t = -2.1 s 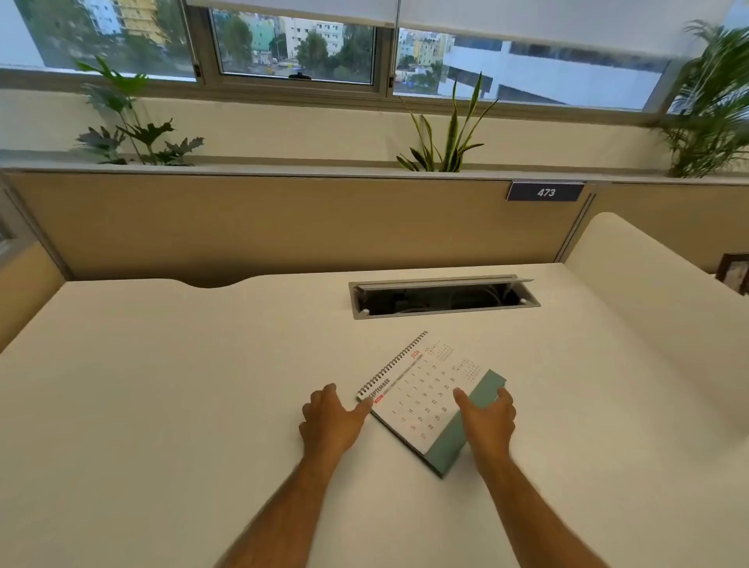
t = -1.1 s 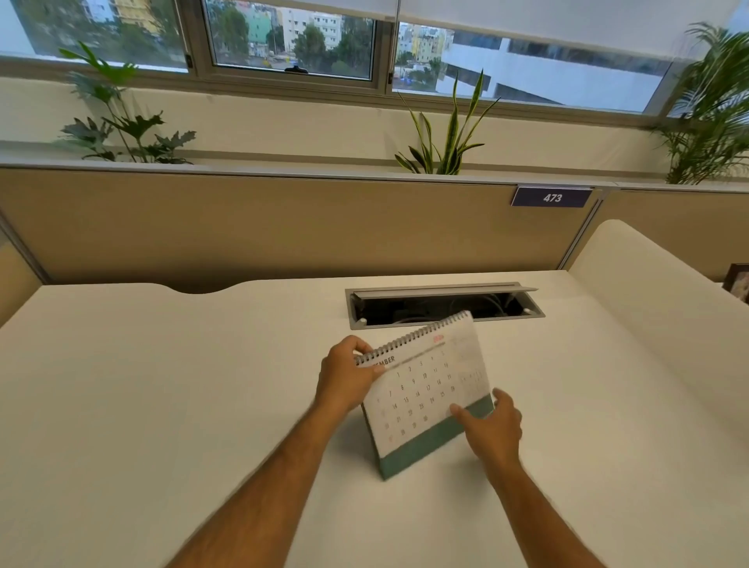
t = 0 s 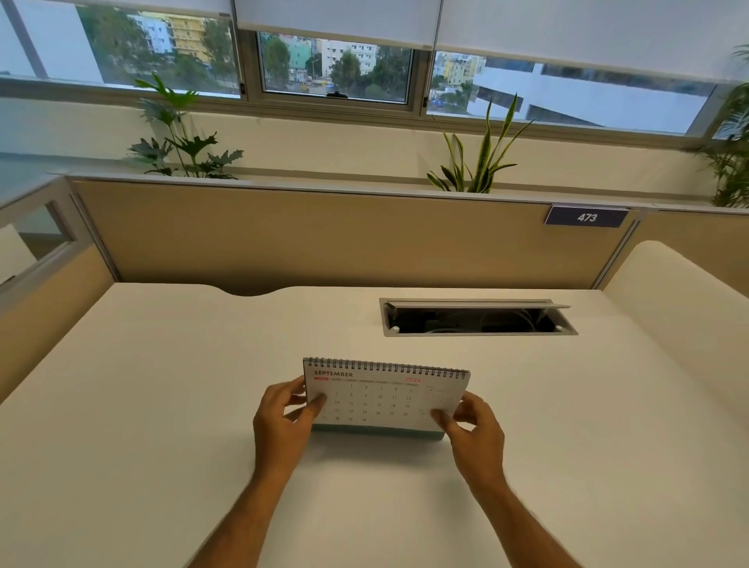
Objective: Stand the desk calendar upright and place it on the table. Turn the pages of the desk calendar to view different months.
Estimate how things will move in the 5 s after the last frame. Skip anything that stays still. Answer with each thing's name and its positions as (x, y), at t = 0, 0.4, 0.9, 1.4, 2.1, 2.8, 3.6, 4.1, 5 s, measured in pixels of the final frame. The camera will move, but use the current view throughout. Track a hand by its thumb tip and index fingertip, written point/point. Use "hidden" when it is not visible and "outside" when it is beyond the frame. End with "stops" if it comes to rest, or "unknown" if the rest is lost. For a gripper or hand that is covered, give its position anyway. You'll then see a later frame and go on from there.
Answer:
spiral-bound desk calendar: (383, 398) (383, 401) (380, 408) (380, 411) (344, 343) (330, 313) (329, 310) (329, 310) (325, 301)
left hand: (321, 401)/(306, 379) (325, 411)/(311, 404) (324, 421)/(319, 407) (318, 450)/(314, 423) (293, 382)/(286, 364) (286, 350)/(277, 335) (287, 352)/(272, 336) (281, 379)/(241, 353) (280, 376)/(241, 351)
right hand: (438, 412)/(455, 396) (436, 417)/(443, 412) (429, 417)/(430, 402) (421, 436)/(433, 419) (387, 360)/(396, 346) (364, 327)/(372, 315) (363, 326)/(376, 313) (368, 328)/(382, 316) (413, 229)/(381, 247)

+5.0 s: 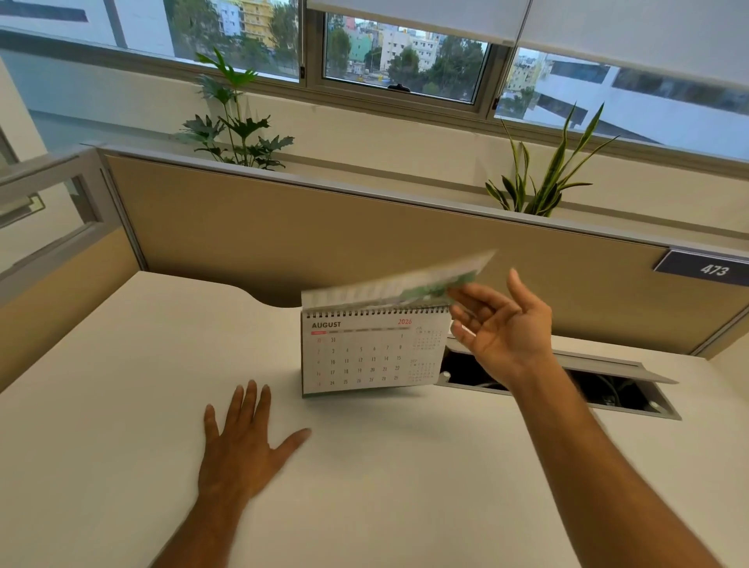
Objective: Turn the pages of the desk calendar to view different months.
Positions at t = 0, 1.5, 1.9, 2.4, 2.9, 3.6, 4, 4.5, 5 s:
right hand: (507, 272)/(458, 289) (444, 366)/(442, 376) (477, 319)/(447, 331) (505, 259)/(428, 275) (495, 295)/(465, 302) (444, 358)/(441, 353) (438, 368)/(443, 375) (459, 356)/(442, 355) (489, 264)/(428, 290)

